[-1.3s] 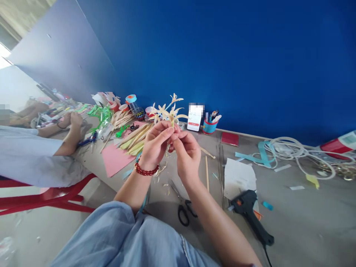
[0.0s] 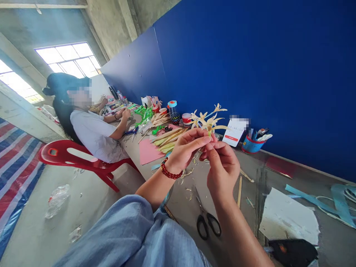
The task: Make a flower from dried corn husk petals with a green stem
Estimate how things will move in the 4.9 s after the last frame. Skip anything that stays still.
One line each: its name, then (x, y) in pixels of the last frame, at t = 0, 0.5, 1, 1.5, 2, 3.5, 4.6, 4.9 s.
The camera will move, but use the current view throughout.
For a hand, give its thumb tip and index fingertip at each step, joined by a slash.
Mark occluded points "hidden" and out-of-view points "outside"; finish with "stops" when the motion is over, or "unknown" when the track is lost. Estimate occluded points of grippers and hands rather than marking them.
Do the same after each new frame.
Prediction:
corn husk flower: (211, 125) (209, 124) (216, 124) (222, 132) (228, 134) (223, 138) (216, 160) (216, 161)
left hand: (212, 138)/(210, 142) (210, 137)/(207, 142) (217, 136)/(216, 138) (221, 140)/(220, 144) (224, 141)/(222, 144) (219, 145)/(221, 150) (216, 167)/(212, 171) (217, 168)/(213, 173)
right hand: (209, 147)/(210, 149) (210, 144)/(208, 146) (217, 142)/(216, 146) (223, 148)/(221, 151) (224, 148)/(225, 151) (221, 151)/(220, 156) (216, 176)/(214, 179) (214, 176)/(213, 180)

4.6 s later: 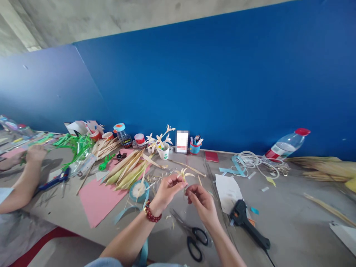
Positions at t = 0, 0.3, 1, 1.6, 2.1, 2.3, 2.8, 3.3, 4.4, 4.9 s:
light blue ribbon strip: (234, 168) (234, 168) (234, 168) (234, 168) (234, 168) (234, 168) (234, 168) (234, 168) (238, 161) (234, 189)
right hand: (189, 191)/(188, 193) (187, 191)/(188, 195) (189, 190)/(188, 194) (189, 192)/(188, 195) (189, 192)/(189, 195) (190, 191)/(189, 193) (190, 191)/(189, 194) (191, 190)/(190, 192) (237, 146)/(239, 148) unknown

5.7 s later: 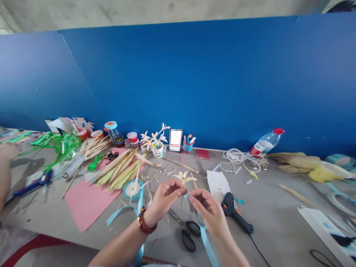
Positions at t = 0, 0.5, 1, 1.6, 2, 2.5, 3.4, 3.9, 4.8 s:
corn husk flower: (185, 179) (186, 181) (185, 180) (185, 181) (182, 181) (179, 176) (174, 173) (175, 173) (179, 176)
light blue ribbon strip: (206, 239) (208, 235) (206, 230) (206, 230) (206, 231) (207, 233) (207, 217) (234, 140) (218, 148)
left hand: (185, 190)/(183, 193) (187, 190)/(184, 194) (187, 190)/(184, 193) (187, 189)/(183, 193) (184, 189)/(183, 192) (181, 185)/(179, 189) (177, 181)/(177, 187) (177, 181)/(176, 186) (182, 185)/(181, 189)
right hand: (191, 196)/(190, 198) (190, 192)/(190, 194) (189, 188)/(189, 191) (188, 188)/(189, 191) (190, 191)/(190, 194) (187, 200)/(188, 199) (204, 201)/(199, 199) (237, 129)/(231, 126) (203, 158)/(202, 154)

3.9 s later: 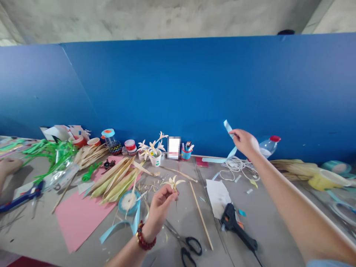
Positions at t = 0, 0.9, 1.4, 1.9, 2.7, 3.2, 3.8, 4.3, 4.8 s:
corn husk flower: (174, 184) (178, 186) (179, 186) (179, 186) (176, 187) (175, 186) (175, 186) (170, 182) (186, 193)
light blue ribbon strip: (232, 148) (217, 156) stops
wide green ribbon piece: hidden hidden hidden hidden hidden hidden (155, 149) (181, 160) (192, 206)
left hand: (175, 193)/(175, 197) (181, 196)/(180, 201) (181, 196)/(180, 201) (182, 195)/(180, 201) (179, 194)/(178, 199) (179, 195)/(177, 198) (179, 195)/(177, 198) (173, 191)/(172, 196) (187, 203)/(185, 207)
right hand: (234, 136)/(228, 133) (202, 165)/(200, 161) (201, 166)/(199, 161) unknown

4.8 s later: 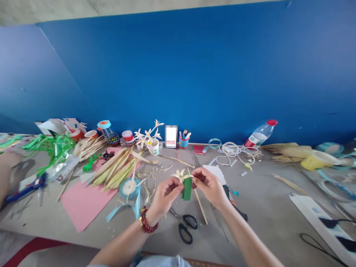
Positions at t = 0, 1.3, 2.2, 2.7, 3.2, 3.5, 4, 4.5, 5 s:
corn husk flower: (181, 177) (173, 171) (174, 171) (175, 172) (182, 180) (177, 178) (174, 179) (170, 174) (164, 170)
wide green ribbon piece: (187, 188) (190, 175) (191, 186) (185, 188) (185, 184) (184, 189) (181, 189) (177, 183) (172, 179)
black-handled scissors: (184, 222) (184, 222) (184, 222) (184, 222) (184, 222) (184, 222) (184, 222) (184, 222) (194, 217)
left hand: (183, 185)/(181, 189) (176, 179)/(176, 183) (176, 180)/(176, 183) (176, 182)/(176, 184) (182, 189)/(182, 192) (178, 187)/(178, 190) (174, 187)/(175, 190) (170, 183)/(170, 185) (165, 179)/(165, 181)
right hand: (192, 178)/(193, 178) (191, 174)/(191, 176) (191, 183)/(191, 179) (189, 188)/(190, 184) (190, 192)/(183, 190) (186, 190)/(184, 185) (191, 197)/(190, 192) (195, 231)/(192, 228) (197, 223)/(194, 224)

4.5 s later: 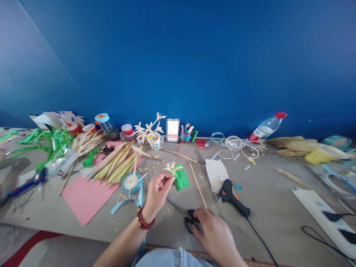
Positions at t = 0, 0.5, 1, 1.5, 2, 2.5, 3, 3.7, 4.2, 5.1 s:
corn husk flower: (172, 169) (166, 165) (172, 168) (173, 168) (173, 168) (176, 171) (178, 172) (178, 173) (179, 172) (173, 170)
black-handled scissors: (187, 216) (198, 212) (192, 205) (192, 205) (193, 206) (192, 203) (191, 202) (191, 201) (190, 198) (191, 202)
right hand: (198, 224)/(195, 221) (202, 218)/(197, 218) (193, 211)/(192, 214) (192, 209)/(194, 215) (190, 207)/(197, 216) (190, 205)/(195, 214) (189, 203)/(194, 211) (188, 202)/(193, 212) (187, 199)/(193, 211) (190, 200)/(191, 198)

